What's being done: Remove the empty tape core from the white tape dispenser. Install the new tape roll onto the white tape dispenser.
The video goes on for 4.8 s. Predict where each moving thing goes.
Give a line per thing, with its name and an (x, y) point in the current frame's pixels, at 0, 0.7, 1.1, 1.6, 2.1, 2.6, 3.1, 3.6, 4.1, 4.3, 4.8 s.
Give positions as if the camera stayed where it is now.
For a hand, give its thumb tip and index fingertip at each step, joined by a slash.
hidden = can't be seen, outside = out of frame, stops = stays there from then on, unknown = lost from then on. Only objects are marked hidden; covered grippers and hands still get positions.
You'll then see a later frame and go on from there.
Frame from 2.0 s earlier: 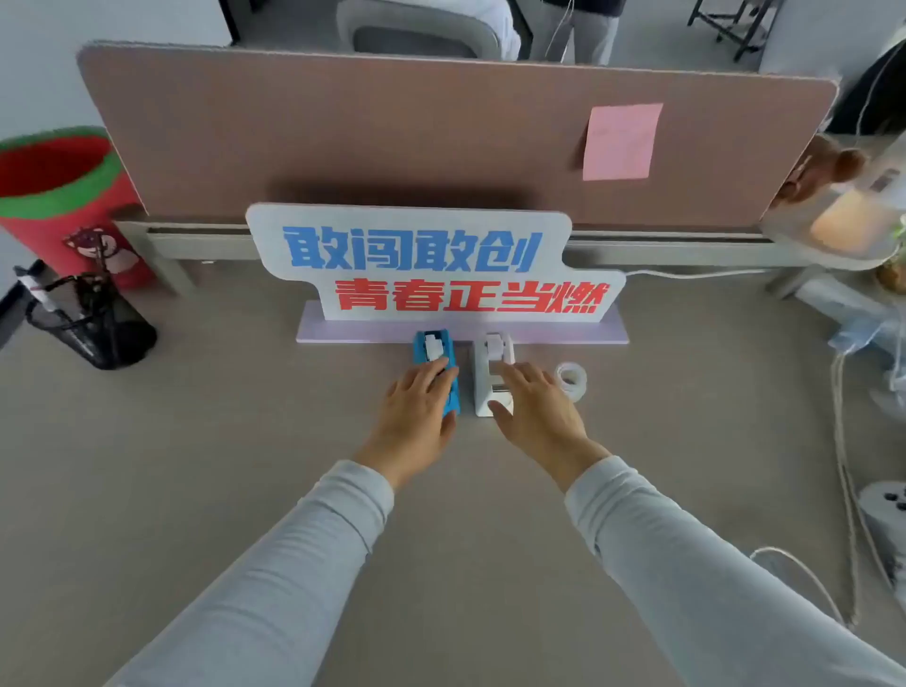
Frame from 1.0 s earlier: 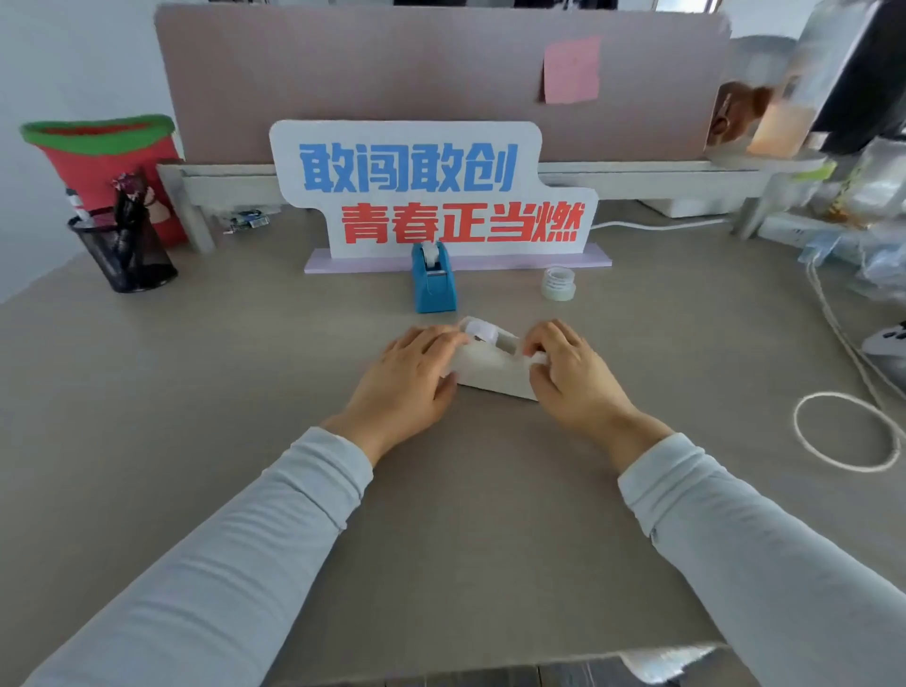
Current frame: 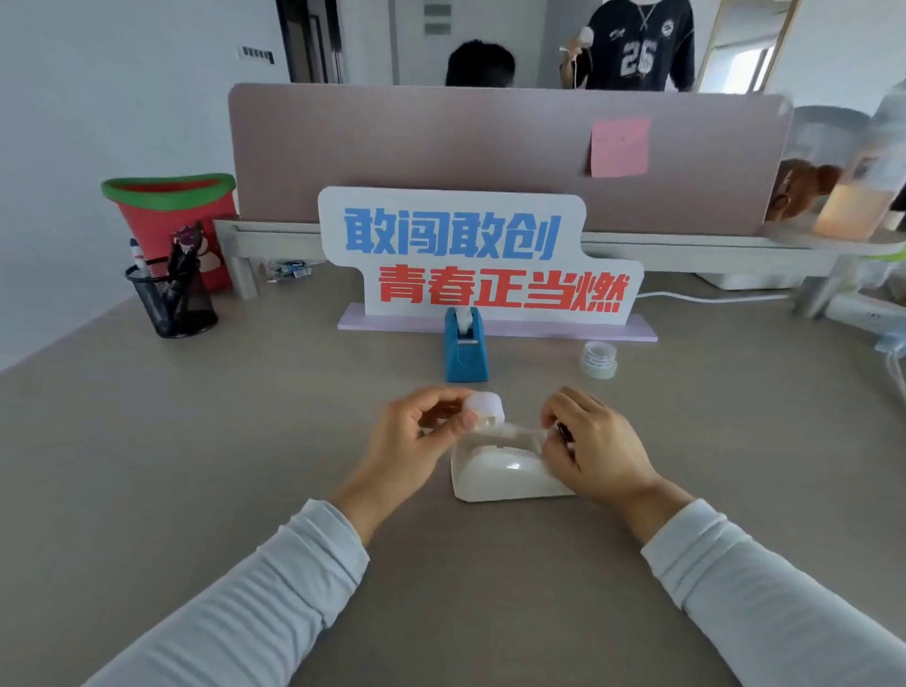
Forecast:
wide white empty tape core: (484, 408) (575, 421) (639, 433) (652, 442) (639, 423) (633, 407) stops
small white square spindle: (487, 419) (564, 429) (591, 401) (581, 393) (564, 381) (552, 377) (553, 379) (549, 361) (496, 372) (494, 363) (493, 374)
clear tape roll: (599, 356) (599, 356) (599, 356) (599, 356) (599, 356) (599, 356) (603, 358) (562, 341) (503, 363) (497, 358) (492, 370)
left hand: (478, 413)/(482, 397) (565, 434)/(560, 403) (597, 417)/(607, 387) (590, 403)/(590, 372) (568, 385)/(566, 362) (559, 372)/(551, 358) (559, 375)/(550, 358) (554, 374)/(548, 348) (495, 385)/(490, 357) (491, 382)/(484, 356) (488, 377)/(484, 344)
right hand: (555, 430)/(552, 433) (564, 422)/(557, 406) (598, 420)/(595, 401) (638, 434)/(636, 433) (623, 423)/(617, 413) (600, 364)/(604, 334) (602, 360)/(608, 360) (579, 328)/(559, 326) (519, 344)/(499, 335) (495, 367)/(488, 339) (490, 385)/(490, 361)

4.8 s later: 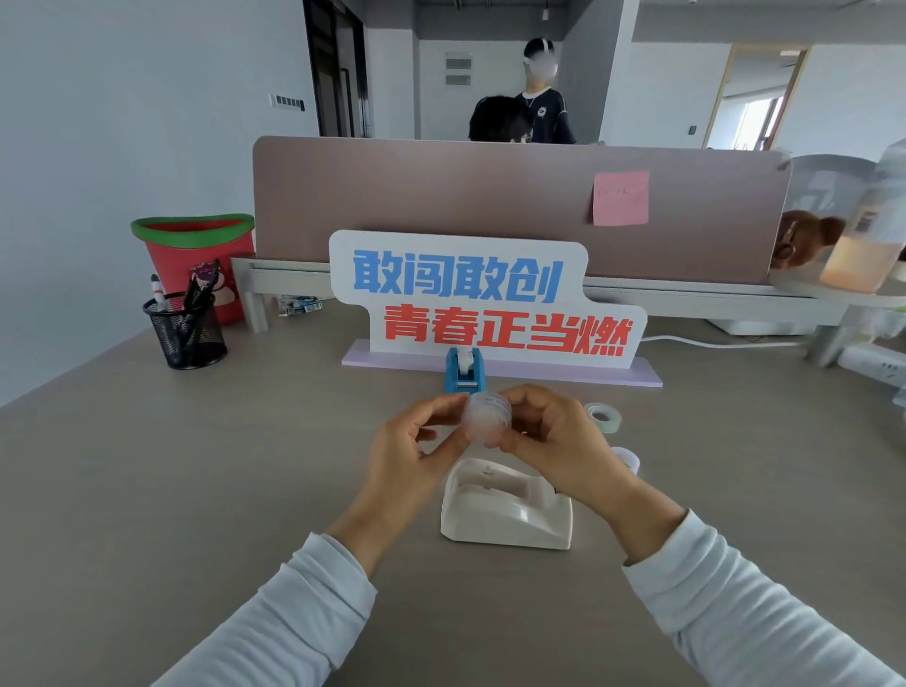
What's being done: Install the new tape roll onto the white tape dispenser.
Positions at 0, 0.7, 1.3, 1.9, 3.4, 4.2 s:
small white square spindle: (486, 422) (472, 417) (477, 420) (464, 409) (475, 416) (493, 451)
clear tape roll: (486, 416) (473, 414) (476, 420) (466, 409) (475, 416) (494, 445)
left hand: (480, 425)/(477, 391) (474, 425)/(471, 383) (475, 424)/(482, 403) (467, 413)/(470, 398) (474, 417)/(476, 408) (497, 465)/(467, 440)
right hand: (482, 433)/(482, 408) (484, 443)/(483, 374) (496, 434)/(488, 380) (490, 426)/(491, 395) (496, 422)/(511, 390) (517, 453)/(519, 419)

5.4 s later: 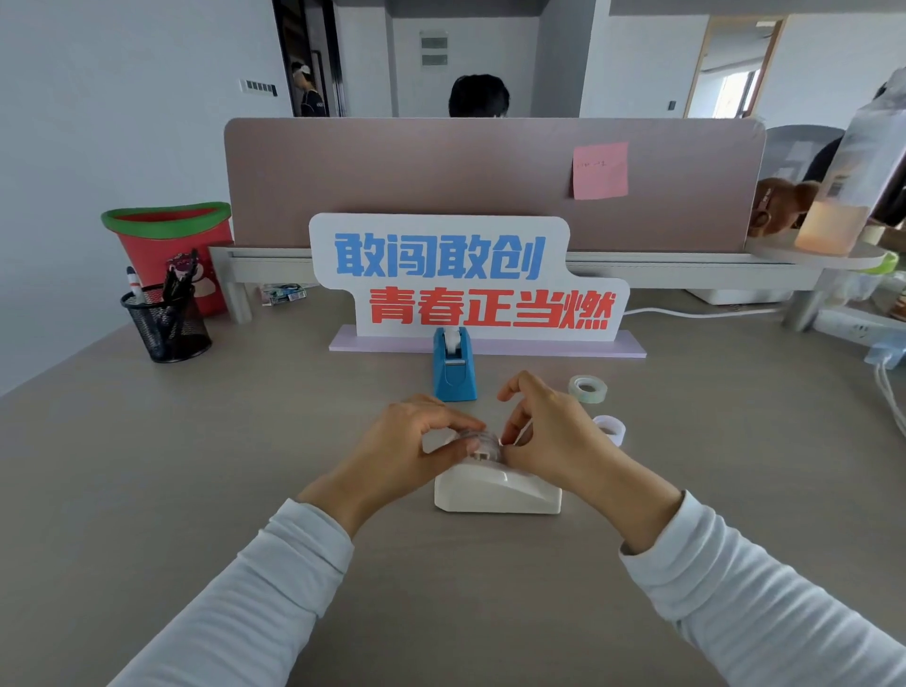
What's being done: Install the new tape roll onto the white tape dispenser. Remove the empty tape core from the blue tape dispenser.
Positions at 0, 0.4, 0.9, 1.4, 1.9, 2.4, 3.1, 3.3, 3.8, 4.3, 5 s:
white tape dispenser: (497, 489) (503, 489) (505, 483) (506, 484) (506, 482) (503, 483) (511, 451) (518, 421) (503, 363) (514, 370) (514, 370)
blue tape dispenser: (453, 368) (453, 368) (453, 368) (453, 368) (453, 368) (453, 368) (453, 368) (453, 368) (453, 368) (436, 358) (449, 437)
clear tape roll: (480, 446) (477, 450) (480, 448) (480, 448) (480, 447) (480, 448) (498, 414) (520, 392) (511, 346) stops
thin white empty tape core: (452, 337) (452, 337) (452, 337) (452, 337) (452, 337) (452, 337) (452, 337) (452, 337) (452, 337) (447, 363) (440, 405)
left hand: (476, 446)/(486, 425) (492, 473)/(496, 430) (495, 482)/(501, 416) (498, 480)/(497, 413) (499, 478)/(496, 417) (497, 479)/(491, 422) (472, 429)/(455, 394) (464, 415)/(455, 389) (434, 402)/(435, 392) (417, 398)/(419, 381) (417, 419)/(409, 381)
right hand: (492, 451)/(495, 399) (488, 452)/(496, 397) (530, 445)/(530, 399) (554, 456)/(556, 413) (555, 459)/(556, 435) (551, 453)/(558, 446) (532, 475)/(542, 435) (524, 441)/(557, 412) (497, 378)/(527, 350) (436, 370)/(450, 332) (477, 453)/(479, 433)

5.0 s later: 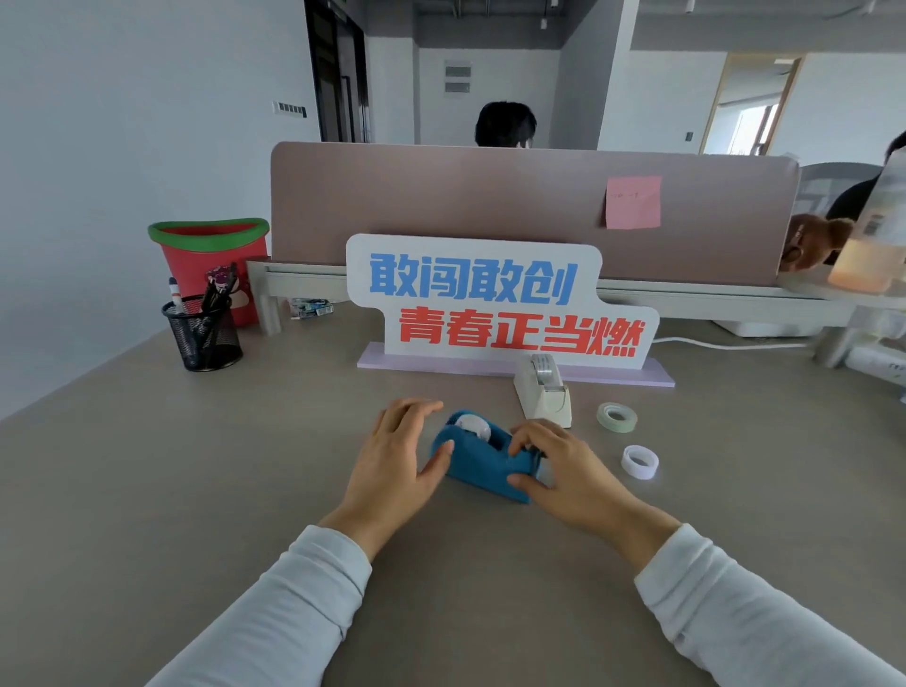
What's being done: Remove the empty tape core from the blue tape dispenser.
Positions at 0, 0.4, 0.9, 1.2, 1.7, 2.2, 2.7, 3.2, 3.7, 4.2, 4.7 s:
blue tape dispenser: (486, 459) (540, 520) (536, 528) (538, 527) (530, 526) (548, 527) stops
thin white empty tape core: (473, 426) (526, 484) (528, 489) (526, 491) (520, 481) (556, 477) (561, 475) (557, 473) (553, 472) (556, 488) (590, 522)
small white square spindle: hidden hidden hidden hidden (519, 487) (557, 483) (562, 481) (558, 480) outside stops
left hand: (451, 440)/(444, 401) (529, 509)/(518, 453) (538, 527)/(523, 455) (537, 526)/(520, 467) (531, 525)/(509, 476) (553, 491)/(548, 474) (547, 477)/(547, 473) (546, 475)/(544, 469) (541, 471)/(531, 446) (518, 484)/(509, 479) (529, 547)/(527, 542)
right hand: (509, 477)/(512, 456) (563, 499)/(587, 504) (529, 487)/(527, 481) (533, 486)/(525, 480) (527, 465)/(526, 468) (569, 471)/(559, 459) (575, 472)/(567, 455) (570, 471)/(557, 452) (561, 467)/(560, 458) (570, 482)/(563, 470) (601, 519)/(596, 508)

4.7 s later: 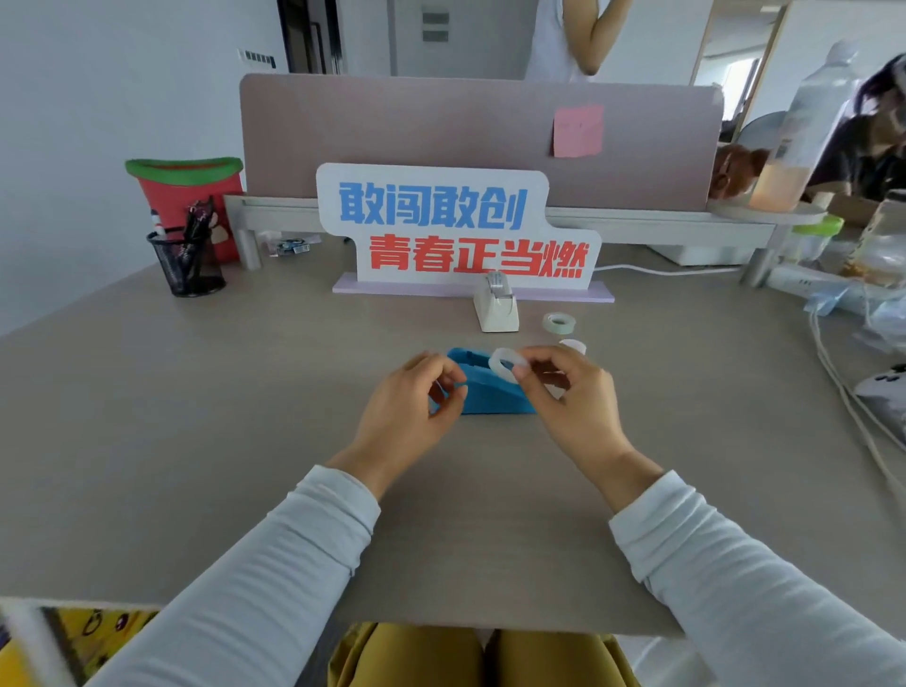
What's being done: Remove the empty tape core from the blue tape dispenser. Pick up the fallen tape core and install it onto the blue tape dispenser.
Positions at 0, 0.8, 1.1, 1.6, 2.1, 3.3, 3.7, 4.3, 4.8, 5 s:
thin white empty tape core: (508, 365) (583, 413) (578, 421) stops
left hand: (464, 390)/(462, 385) (469, 417)/(469, 414) (424, 478)/(421, 472) outside outside outside outside outside outside outside
right hand: (518, 366)/(515, 359) (595, 422)/(578, 408) (553, 440)/(543, 427) outside outside outside outside outside outside outside

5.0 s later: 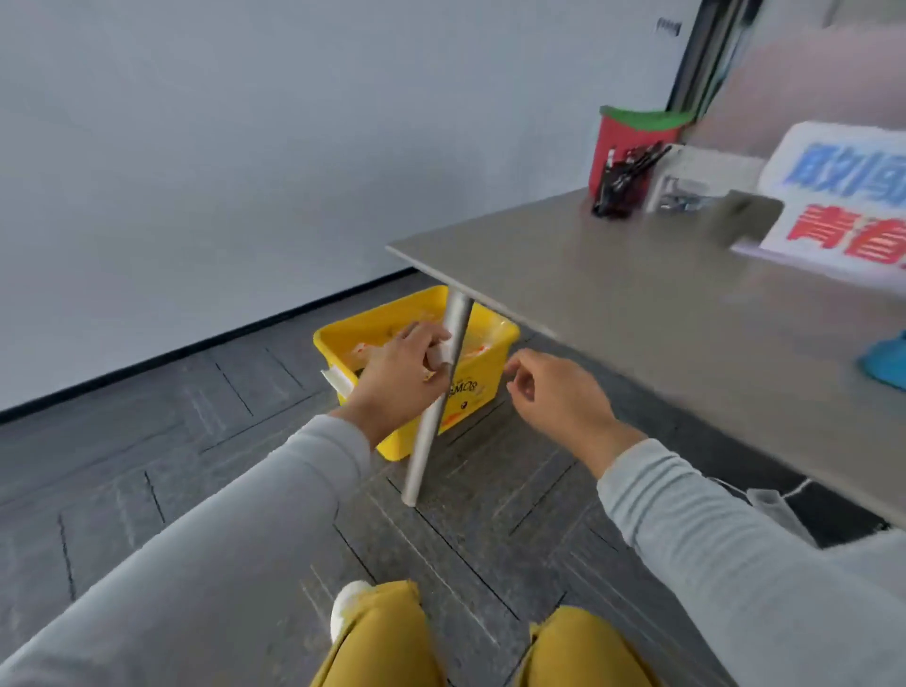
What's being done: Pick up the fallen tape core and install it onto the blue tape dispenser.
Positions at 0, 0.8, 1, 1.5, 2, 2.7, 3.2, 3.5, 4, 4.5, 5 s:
small white square spindle: (436, 356) outside outside outside outside outside outside outside outside outside outside
left hand: (446, 363)/(448, 335) outside outside outside outside outside outside outside outside outside outside
right hand: (510, 378)/(505, 369) outside outside outside outside outside outside outside outside outside outside

